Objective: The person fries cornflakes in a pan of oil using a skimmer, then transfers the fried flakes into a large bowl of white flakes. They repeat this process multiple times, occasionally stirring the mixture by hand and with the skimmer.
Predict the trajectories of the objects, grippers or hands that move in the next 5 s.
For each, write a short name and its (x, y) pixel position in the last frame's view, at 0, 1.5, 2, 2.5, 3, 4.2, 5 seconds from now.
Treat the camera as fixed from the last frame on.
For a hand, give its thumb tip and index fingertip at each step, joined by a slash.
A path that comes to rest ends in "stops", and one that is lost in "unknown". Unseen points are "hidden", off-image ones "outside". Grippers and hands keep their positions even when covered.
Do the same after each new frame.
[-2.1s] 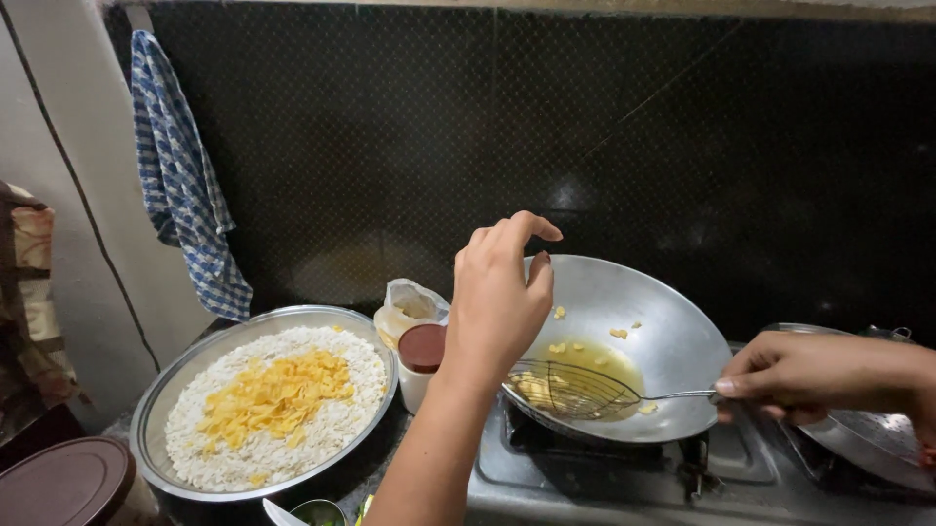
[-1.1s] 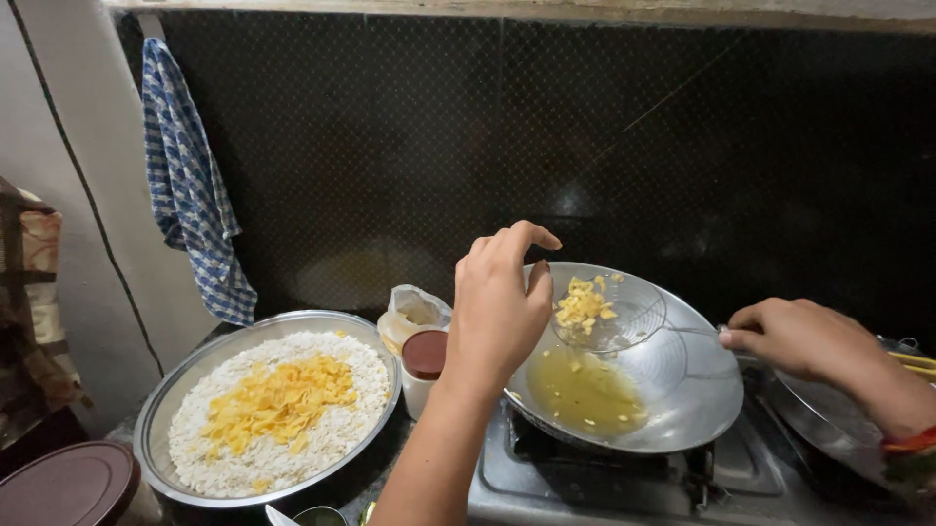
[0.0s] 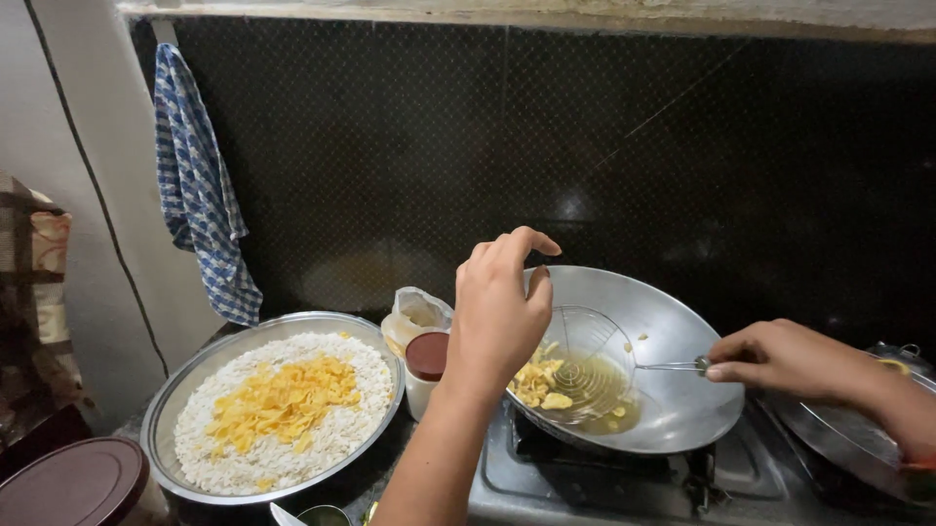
wire skimmer with yellow handle: (597, 361) (605, 350) (595, 365) (585, 362) (603, 324) (619, 312) (607, 306)
small batch of fried cornflakes: (538, 381) (556, 367) (537, 385) (534, 369) hidden (558, 297) (543, 294)
left hand: (542, 273)/(549, 252) (545, 280)/(548, 259) (544, 277)/(550, 258) (542, 278)/(548, 256) (567, 294)/(571, 273) (747, 419)/(769, 388) (736, 410)/(763, 391)
right hand: (704, 373)/(712, 367) (715, 370)/(726, 364) (704, 382)/(715, 373) (686, 381)/(701, 398) (682, 361)/(700, 380) (751, 396)/(737, 378) (761, 395)/(723, 368)

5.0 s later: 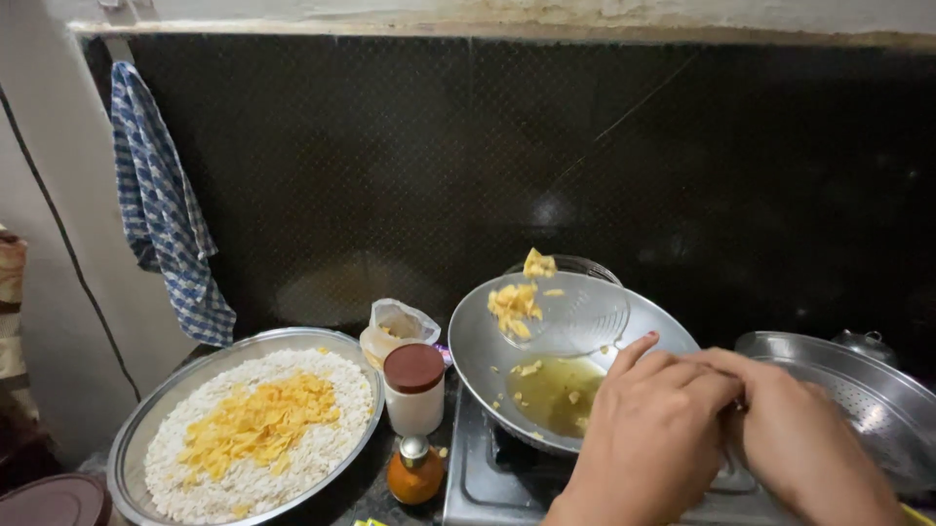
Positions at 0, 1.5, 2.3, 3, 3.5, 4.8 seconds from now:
wire skimmer with yellow handle: (582, 311) (576, 279) (572, 277) (535, 273) (390, 343) (275, 371)
clear plastic bag of cornflakes: (396, 330) (396, 330) (396, 330) (396, 330) (396, 330) (456, 324)
small batch of fried cornflakes: (518, 301) (520, 304) (515, 302) (465, 290) hidden (261, 378)
left hand: (710, 414)/(736, 393) (674, 329)/(661, 312) (655, 331)/(643, 308) (549, 329)/(543, 307) (278, 304)/(278, 297) (333, 316)/(334, 306)
right hand: (735, 395)/(697, 369) (699, 389)/(701, 365) (696, 389)/(700, 370) (648, 369)/(647, 348) (407, 351)/(404, 333) (474, 306)/(484, 305)

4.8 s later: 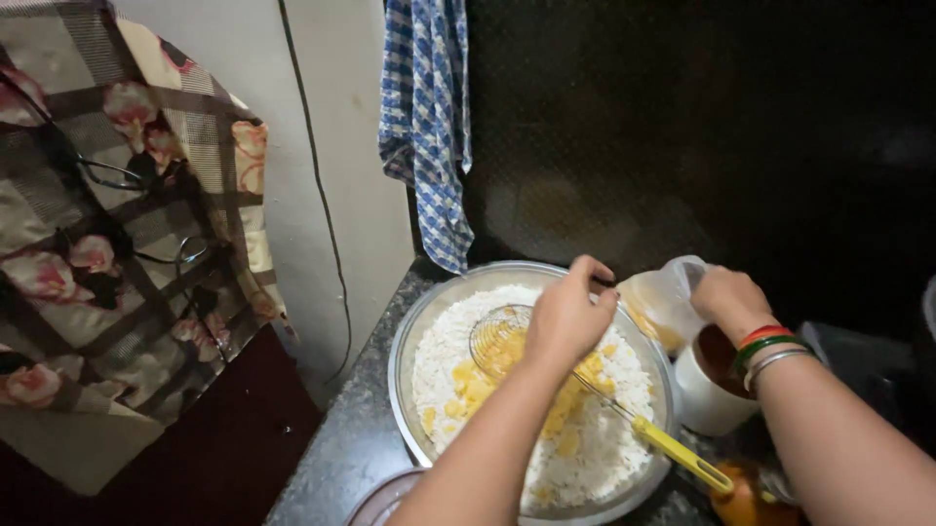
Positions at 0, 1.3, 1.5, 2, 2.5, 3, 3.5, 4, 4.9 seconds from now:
left hand: (612, 292)/(604, 277) (618, 299)/(610, 290) (618, 299)/(610, 289) (614, 297)/(609, 288) (611, 300)/(606, 290) (611, 304)/(608, 290) (613, 306)/(609, 294) stops
right hand: (703, 285)/(710, 285) (684, 321)/(682, 316) (673, 324)/(673, 321) (665, 338)/(667, 338) (670, 359)/(674, 363) (624, 299)/(630, 309) (635, 301)/(639, 314) (653, 299)/(646, 306) (685, 290)/(672, 296)

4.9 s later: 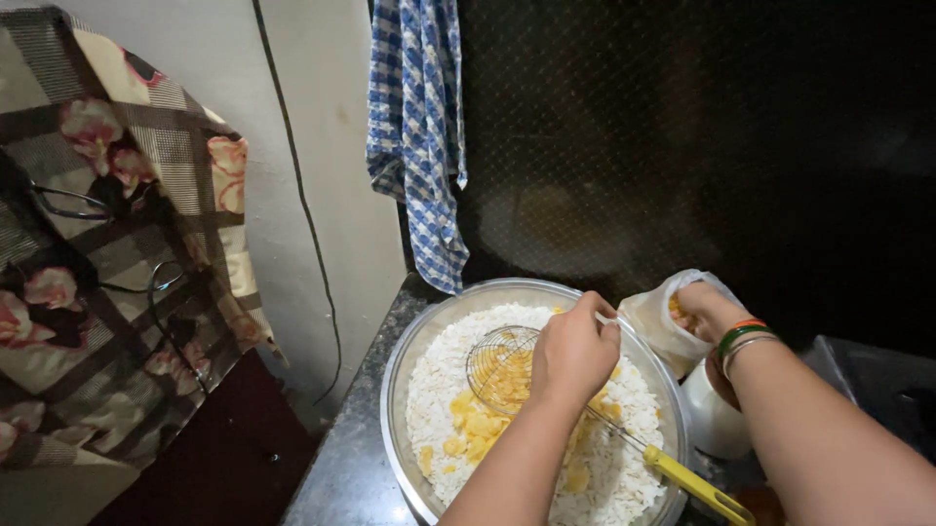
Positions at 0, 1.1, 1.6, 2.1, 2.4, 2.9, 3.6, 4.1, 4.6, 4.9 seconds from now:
wire skimmer with yellow handle: (515, 371) (515, 371) (515, 371) (515, 371) (515, 371) (515, 371) (515, 371) (515, 371) (515, 371) (463, 404)
clear plastic bag of cornflakes: (665, 320) (659, 320) (660, 322) (681, 366) stops
handful of yellow cornflakes: (680, 311) (689, 316) (693, 312) (702, 280) outside outside outside stops
left hand: (613, 324)/(608, 316) (610, 326)/(603, 314) (612, 325)/(606, 317) (611, 293)/(608, 290) (717, 288)/(708, 286) outside outside outside (709, 438)/(684, 420) (613, 442)/(604, 434)
right hand: (674, 297)/(662, 303) (673, 306)/(679, 312) (679, 310)/(688, 314) (664, 273)/(669, 283) (856, 282)/(847, 295) outside outside outside (639, 435)/(639, 393) (626, 498)/(613, 460)

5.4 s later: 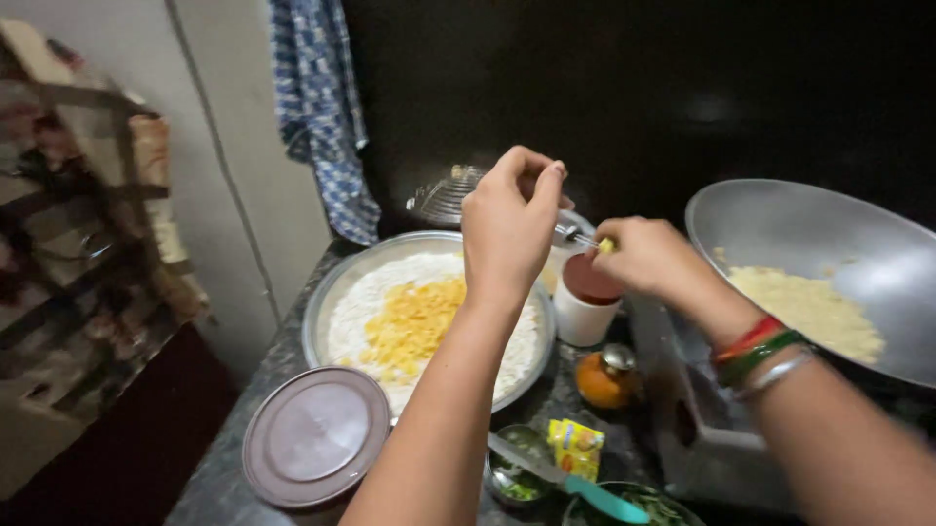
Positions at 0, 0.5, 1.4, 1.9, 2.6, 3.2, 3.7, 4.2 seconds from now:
wire skimmer with yellow handle: (452, 199) (814, 192) (814, 289) (900, 229) (864, 258) (854, 243) (825, 258) (835, 232)
handful of yellow cornflakes: (807, 308) (807, 308) (807, 308) (807, 308) (817, 319) (826, 320) (849, 342) (878, 320)
left hand: (556, 162)/(554, 173) (803, 160)/(787, 180) (918, 176)/(884, 194) (923, 181)/(889, 197) (907, 183)/(873, 202) (899, 193)/(870, 205) (899, 203)/(870, 215) (928, 223)/(899, 229)
right hand: (594, 261)/(595, 246) outside outside outside outside outside outside outside

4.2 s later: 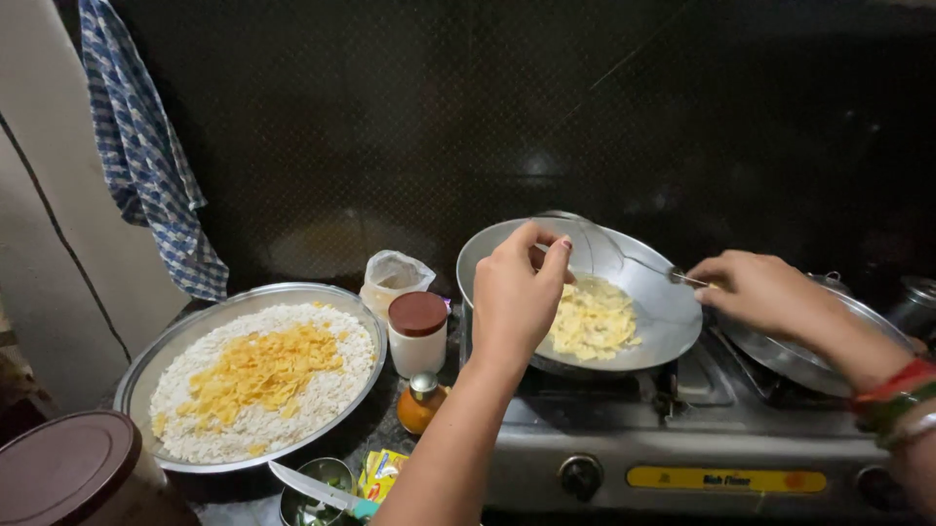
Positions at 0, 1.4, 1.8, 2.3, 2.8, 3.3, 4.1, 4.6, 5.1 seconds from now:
wire skimmer with yellow handle: (585, 251) (577, 306) (577, 306) (577, 306) (577, 306) (628, 314) (603, 265) (583, 325) (588, 332)
handful of yellow cornflakes: (592, 319) (572, 345) (572, 345) (572, 345) (572, 345) (572, 345) (572, 345) (543, 357) (540, 331)
left hand: (565, 240)/(562, 246) (611, 447)/(593, 443) (606, 451)/(587, 450) (608, 456)/(590, 454) (616, 457)/(598, 454) (628, 253)/(608, 261) (594, 252)/(583, 263) (565, 244)/(552, 258) (541, 238)/(529, 255)
right hand: (698, 298)/(696, 282) (594, 475)/(602, 469) (587, 484)/(593, 474) (583, 494)/(588, 477) (587, 501)/(594, 485) (673, 326)/(682, 314) (667, 269)/(667, 268) (657, 326)/(662, 329) (674, 344)/(669, 333)

